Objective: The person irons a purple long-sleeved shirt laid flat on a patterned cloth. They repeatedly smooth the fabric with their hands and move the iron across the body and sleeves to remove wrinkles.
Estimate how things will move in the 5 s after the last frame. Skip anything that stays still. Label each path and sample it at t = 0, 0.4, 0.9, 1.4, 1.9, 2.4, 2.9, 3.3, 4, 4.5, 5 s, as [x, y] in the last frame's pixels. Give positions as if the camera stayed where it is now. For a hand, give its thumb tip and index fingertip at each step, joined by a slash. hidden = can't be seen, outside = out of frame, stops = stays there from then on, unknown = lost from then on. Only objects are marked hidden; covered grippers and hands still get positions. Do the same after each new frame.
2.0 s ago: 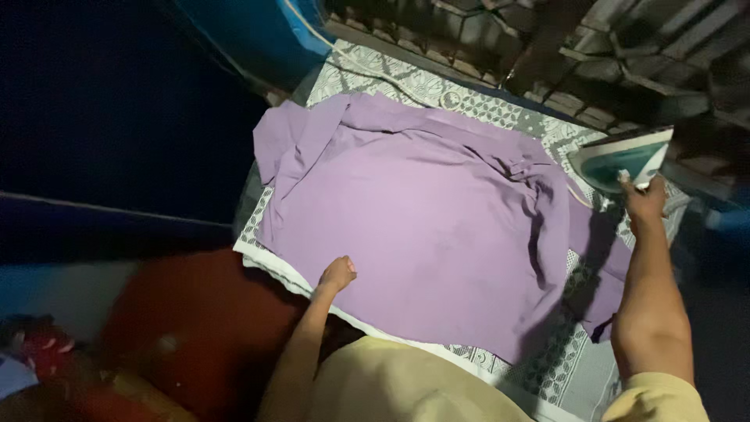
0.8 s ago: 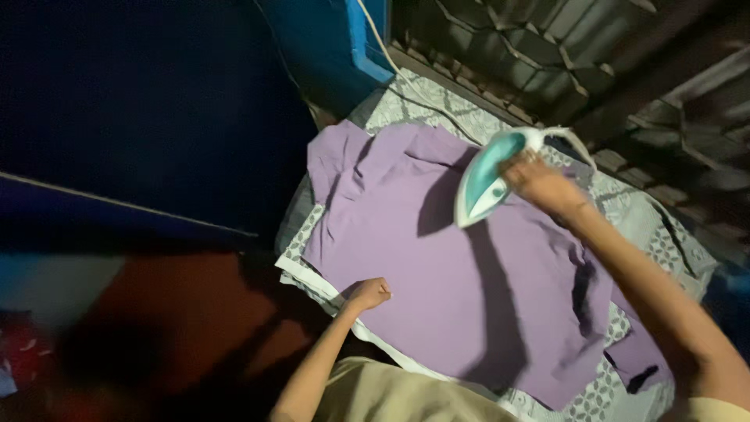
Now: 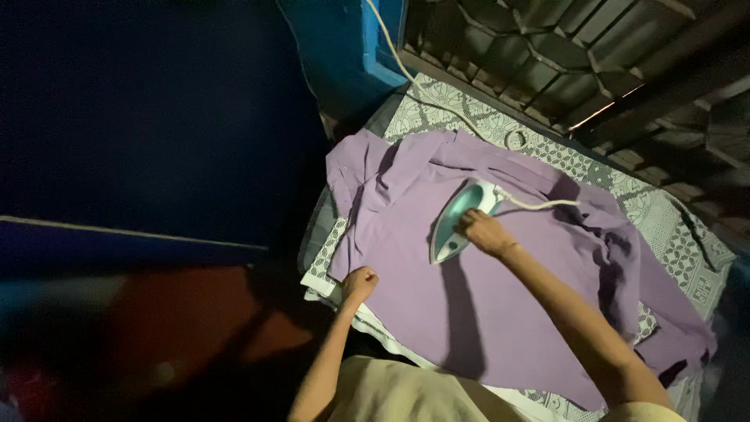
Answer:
teal and white iron: [464, 219] [465, 203] [441, 220] [427, 222] [428, 212] [425, 209] [420, 225] [404, 250] [433, 266] [457, 288] [464, 261]
left hand: [377, 276]/[374, 274] [378, 276]/[376, 276] [376, 278]/[374, 279] [374, 278]/[372, 280] [376, 284]/[373, 283] [376, 296]/[372, 295] [359, 293]/[358, 289] [361, 247]/[361, 245] [391, 248]/[394, 238] [401, 263]/[399, 238] [395, 261]/[391, 236]
right hand: [468, 233]/[456, 227] [465, 212]/[461, 211] [448, 232]/[435, 229] [432, 233]/[422, 230] [424, 225]/[418, 222] [416, 215]/[413, 213] [416, 239]/[405, 230] [401, 268]/[387, 259] [432, 288]/[416, 274] [452, 312]/[441, 290] [453, 269]/[454, 249]

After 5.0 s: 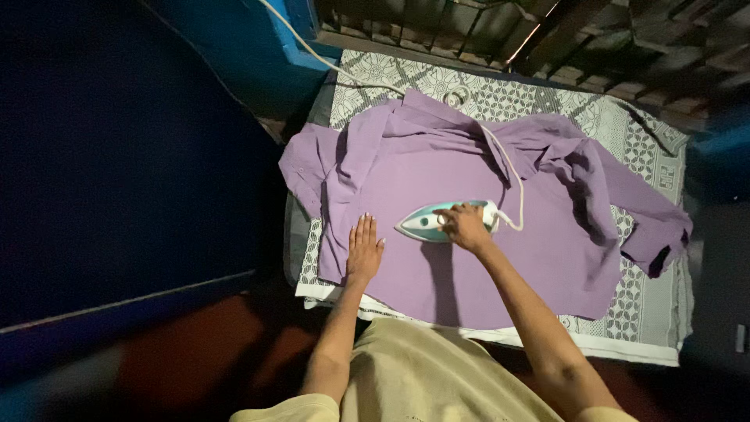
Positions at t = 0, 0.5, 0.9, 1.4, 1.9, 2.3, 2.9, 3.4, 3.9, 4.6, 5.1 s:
teal and white iron: [449, 220] [448, 191] [448, 199] [423, 237] [428, 258] [450, 267] [497, 271] [548, 278] [596, 269] [597, 259] [572, 244]
left hand: [383, 240]/[372, 218] [384, 237]/[373, 214] [362, 246]/[368, 217] [358, 257]/[368, 236] [383, 268]/[386, 258] [402, 271]/[382, 255] [400, 270]/[381, 256] [453, 289]/[425, 258] [454, 293]/[427, 260] [450, 291]/[425, 257] [437, 279]/[415, 246]
right hand: [441, 231]/[436, 212] [436, 186]/[444, 170] [433, 205]/[434, 187] [411, 263]/[404, 245] [421, 287]/[411, 271] [449, 298]/[436, 283] [498, 303]/[482, 286] [558, 312]/[536, 292] [613, 304]/[586, 285] [593, 288]/[578, 270] [548, 251]/[551, 232]

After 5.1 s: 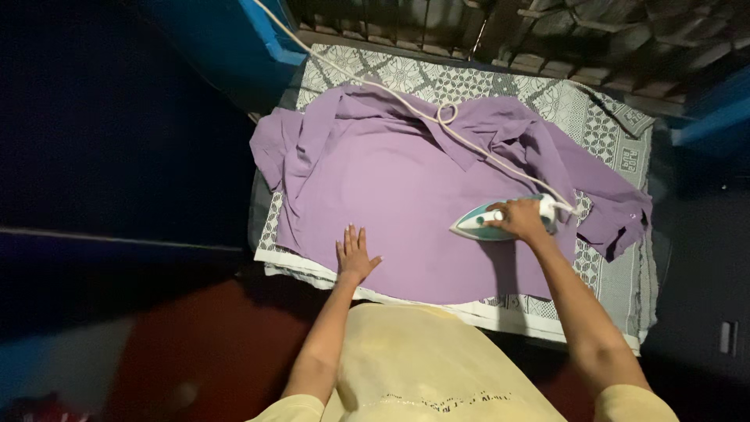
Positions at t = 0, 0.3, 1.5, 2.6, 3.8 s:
teal and white iron: [506, 219] [470, 225] [496, 161] [511, 202] [398, 142]
left hand: [382, 258]/[360, 227] [369, 242]/[344, 213] [373, 243]/[345, 217] [415, 266]/[407, 229] [354, 245]/[319, 216]
right hand: [484, 227]/[489, 209] [463, 249]/[452, 229] [477, 156]/[486, 141] [507, 227]/[491, 214] [380, 146]/[383, 128]

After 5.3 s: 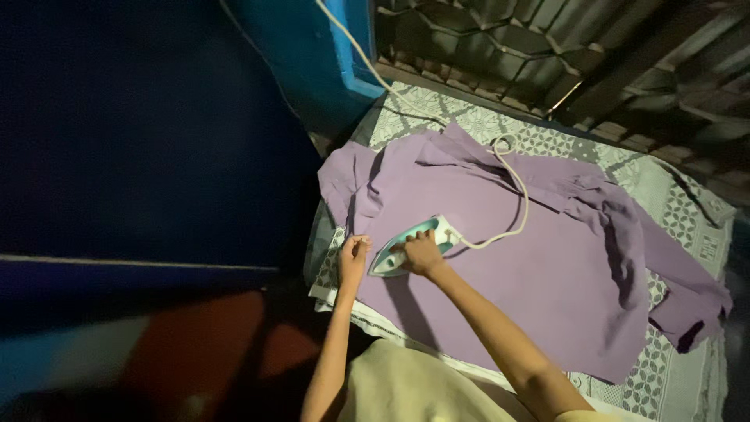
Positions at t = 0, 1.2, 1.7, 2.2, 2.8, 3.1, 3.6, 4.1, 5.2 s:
teal and white iron: [412, 246] [541, 254] [550, 262] [520, 278] [523, 276] [516, 278] [504, 282] [498, 288] [448, 288]
left hand: [364, 242]/[367, 239] [412, 257]/[396, 228] [417, 255]/[396, 228] [417, 258]/[395, 229] [412, 265]/[399, 233] [406, 270]/[398, 240] [402, 289]/[392, 259] [403, 297]/[395, 263] [391, 262]/[396, 256]
right hand: [404, 268]/[392, 251] [528, 258]/[526, 238] [539, 281]/[525, 259] [506, 303]/[496, 280] [511, 300]/[497, 276] [505, 300]/[493, 273] [493, 298]/[493, 275] [482, 309]/[482, 283] [438, 309]/[436, 283]

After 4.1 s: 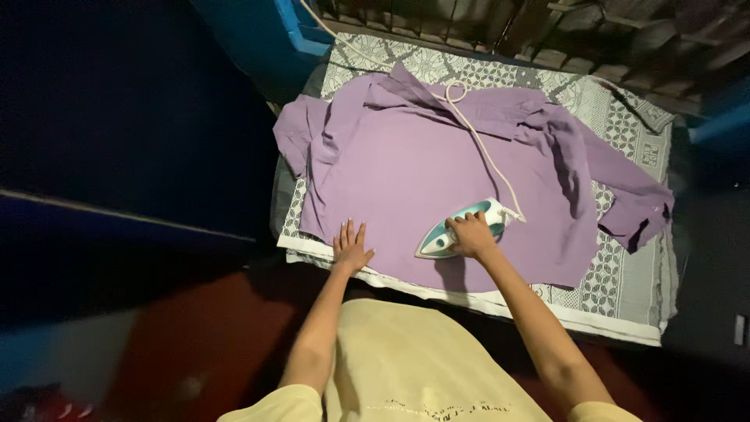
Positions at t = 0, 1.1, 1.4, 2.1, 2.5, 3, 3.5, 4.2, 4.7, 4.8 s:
teal and white iron: [464, 229] [416, 234] [426, 231] [462, 210] [433, 211] [427, 238] [463, 240] [451, 259] [457, 259] [471, 257]
left hand: [375, 251]/[363, 219] [359, 218]/[363, 212] [369, 215]/[379, 202] [368, 216]/[370, 197] [350, 216]/[359, 197] [369, 218]/[378, 207] [401, 235]/[396, 209] [392, 225]/[383, 207] [406, 236]/[389, 213] [407, 238]/[389, 214]
right hand: [451, 250]/[449, 226] [408, 256]/[404, 232] [408, 239]/[425, 222] [446, 195]/[464, 188] [412, 207]/[424, 191] [422, 265]/[410, 246] [472, 265]/[456, 254] [444, 287]/[431, 270] [453, 276]/[439, 266] [464, 273]/[450, 265]

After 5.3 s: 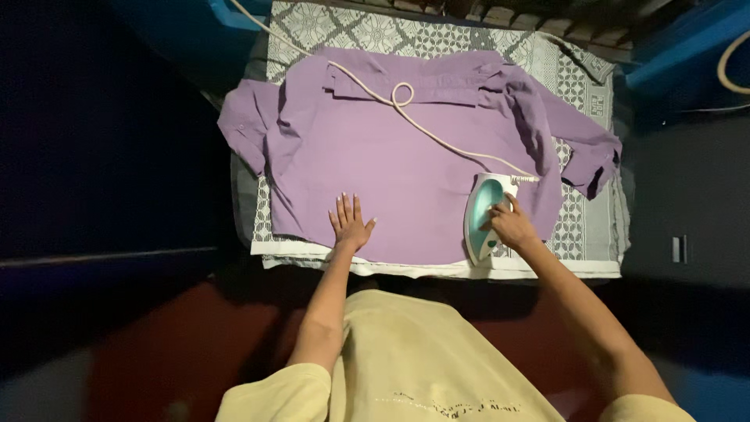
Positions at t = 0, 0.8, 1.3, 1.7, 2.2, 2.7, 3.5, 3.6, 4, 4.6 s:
teal and white iron: [490, 215] [519, 193] [531, 176] [539, 175] [537, 170] [523, 150] [466, 163] [470, 159] [506, 130] [488, 132]
right hand: [499, 224]/[490, 228] [530, 202]/[516, 210] [538, 193]/[526, 194] [548, 192]/[532, 193] [537, 192]/[519, 179] [501, 146]/[513, 129] [457, 184]/[448, 165] [460, 178]/[450, 161] [490, 134]/[495, 114] [471, 145]/[474, 122]

